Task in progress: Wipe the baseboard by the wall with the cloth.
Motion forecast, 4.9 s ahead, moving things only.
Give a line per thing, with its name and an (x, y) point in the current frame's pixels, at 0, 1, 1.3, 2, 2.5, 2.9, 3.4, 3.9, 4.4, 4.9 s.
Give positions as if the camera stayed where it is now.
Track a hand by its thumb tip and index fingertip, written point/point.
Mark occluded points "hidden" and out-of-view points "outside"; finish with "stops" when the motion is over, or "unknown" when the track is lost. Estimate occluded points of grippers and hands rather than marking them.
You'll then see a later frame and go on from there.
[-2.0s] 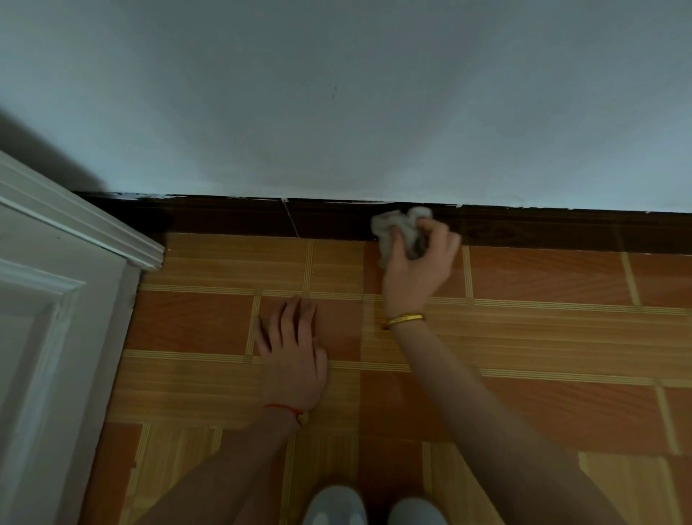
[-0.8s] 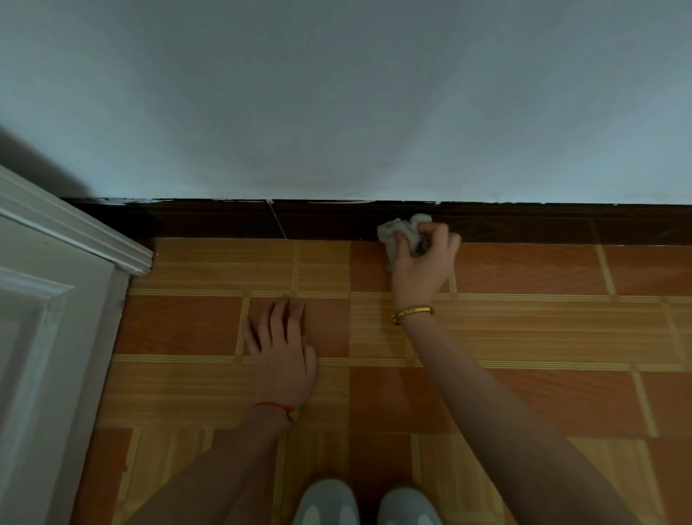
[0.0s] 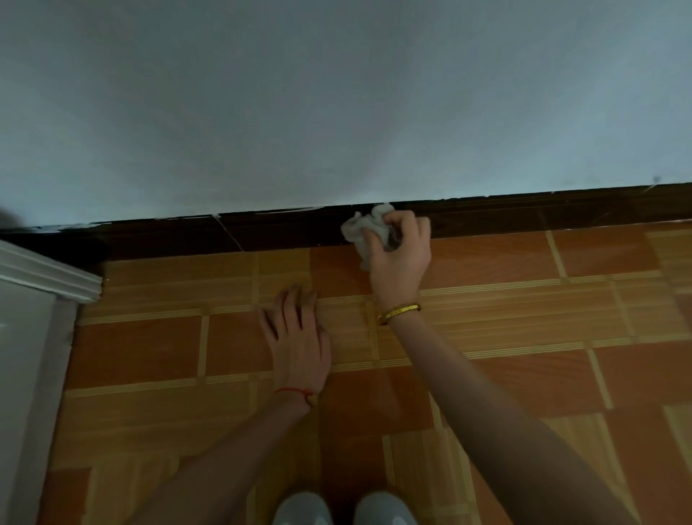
crumpled gray cloth: (369, 229) (395, 230) (438, 232) (430, 230) (461, 223) (437, 228) (427, 226) (436, 228) (470, 223) (490, 222)
left hand: (317, 326)/(311, 297) (319, 328)/(311, 298) (318, 329)/(311, 299) (318, 327)/(310, 297) (320, 327)/(310, 297) (321, 325)/(313, 295) (356, 321)/(348, 291) (364, 316)/(350, 291) stops
right hand: (370, 230)/(385, 222) (396, 232)/(412, 225) (438, 234)/(453, 226) (428, 231)/(445, 225) (459, 222)/(477, 217) (438, 230)/(455, 222) (426, 232)/(442, 223) (436, 231)/(455, 224) (463, 225)/(483, 220) (486, 217)/(506, 216)

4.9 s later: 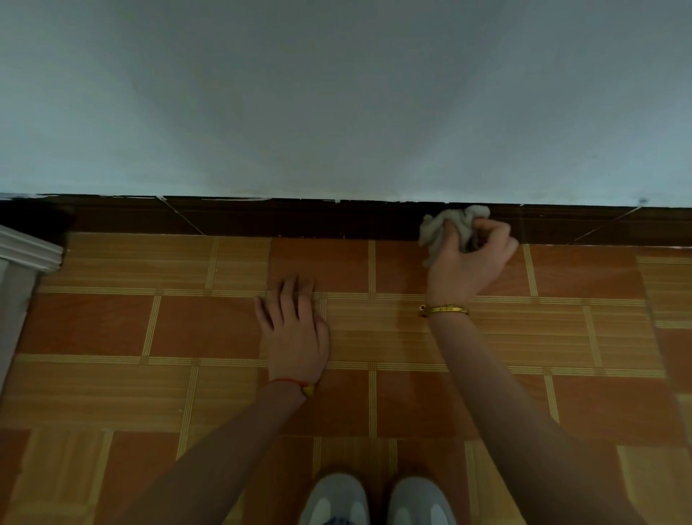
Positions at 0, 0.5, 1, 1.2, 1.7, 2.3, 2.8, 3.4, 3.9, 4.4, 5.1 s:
crumpled gray cloth: (452, 229) (432, 232) (399, 233) (462, 233) (455, 228) (470, 231) (432, 234) (421, 231) (405, 236) (402, 240) (415, 227)
right hand: (448, 223)/(469, 225) (432, 230)/(452, 226) (401, 233)/(418, 227) (462, 227)/(481, 228) (450, 226)/(471, 225) (466, 228)/(487, 226) (435, 234)/(453, 228) (425, 234)/(442, 227) (408, 242)/(423, 235) (402, 248)/(416, 240) (417, 231)/(433, 228)

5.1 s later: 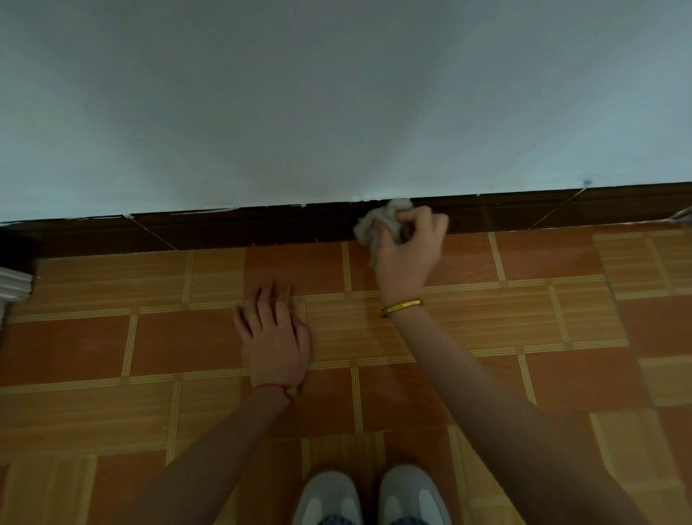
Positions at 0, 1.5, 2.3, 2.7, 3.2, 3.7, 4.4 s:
crumpled gray cloth: (382, 223) (464, 219) (467, 232) (462, 223) (456, 224) (466, 226) (474, 224)
left hand: (294, 319)/(283, 291) (351, 307)/(344, 278) (352, 305)/(343, 277) (352, 303)/(344, 275) (355, 301)/(343, 275) (384, 304)/(365, 280) (382, 304)/(366, 277)
right hand: (384, 227)/(398, 223) (462, 216)/(482, 216) (465, 236)/(482, 231) (462, 225)/(481, 220) (459, 226)/(474, 222) (469, 231)/(485, 225) (476, 227)/(494, 223)

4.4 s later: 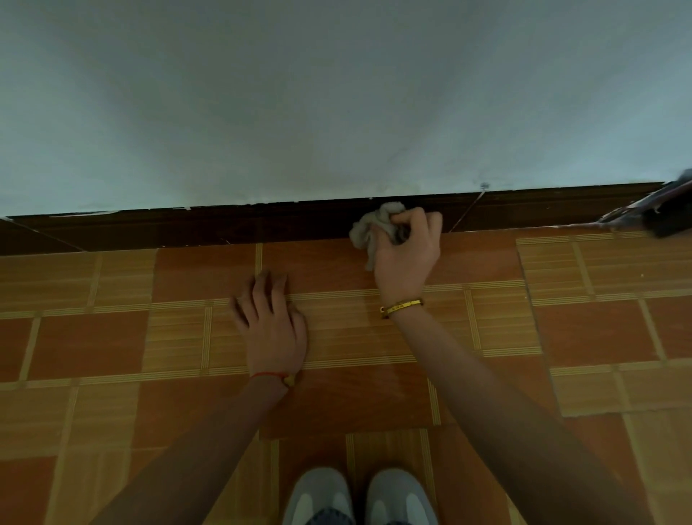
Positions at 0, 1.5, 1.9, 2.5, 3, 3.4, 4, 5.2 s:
crumpled gray cloth: (376, 227) (407, 230) (435, 210) (432, 218) (444, 221) (375, 223) (407, 221) (465, 225)
left hand: (291, 308)/(280, 280) (290, 308)/(279, 280) (291, 309)/(280, 281) (291, 308)/(279, 280) (290, 308)/(278, 280) (291, 310)/(279, 281) (324, 303)/(323, 274) (394, 289)/(388, 262)
right hand: (380, 230)/(394, 226) (409, 233)/(422, 227) (433, 215)/(447, 212) (431, 221)/(445, 220) (442, 223)/(459, 221) (381, 227)/(392, 222) (412, 224)/(423, 221) (473, 228)/(485, 224)

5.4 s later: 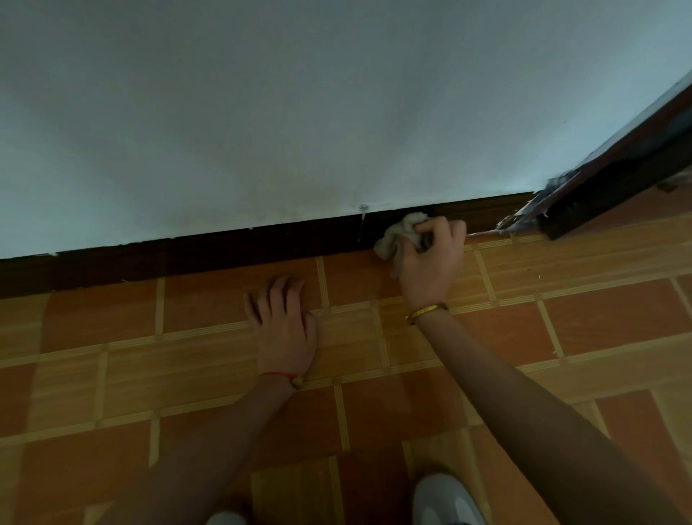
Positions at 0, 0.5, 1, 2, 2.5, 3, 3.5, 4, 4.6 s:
crumpled gray cloth: (401, 236) (392, 235) (390, 235) (398, 241) (380, 253) (349, 237) (375, 251) (303, 263) (326, 263)
left hand: (304, 312)/(297, 285) (306, 310)/(297, 286) (318, 307)/(300, 285) (316, 312)/(300, 286) stops
right hand: (407, 241)/(418, 234) (397, 241)/(405, 234) (393, 240)/(403, 234) (399, 251)/(407, 240) (382, 264)/(386, 249) (350, 241)/(363, 229) (377, 260)/(382, 243) (313, 276)/(304, 261) (340, 278)/(332, 259)

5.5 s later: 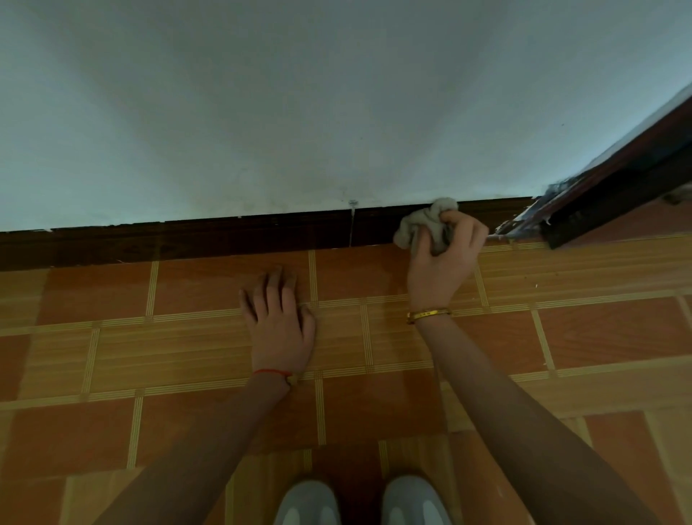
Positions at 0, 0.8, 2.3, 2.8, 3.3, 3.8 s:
crumpled gray cloth: (426, 224) (396, 229) (495, 222) (418, 235) (435, 241) (420, 230)
left hand: (304, 306)/(290, 279) (348, 302)/(340, 271) stops
right hand: (428, 228)/(442, 220) (398, 237)/(407, 221) (494, 225)/(512, 214) (418, 244)/(429, 226) (429, 252)/(445, 235) (415, 233)/(431, 222)

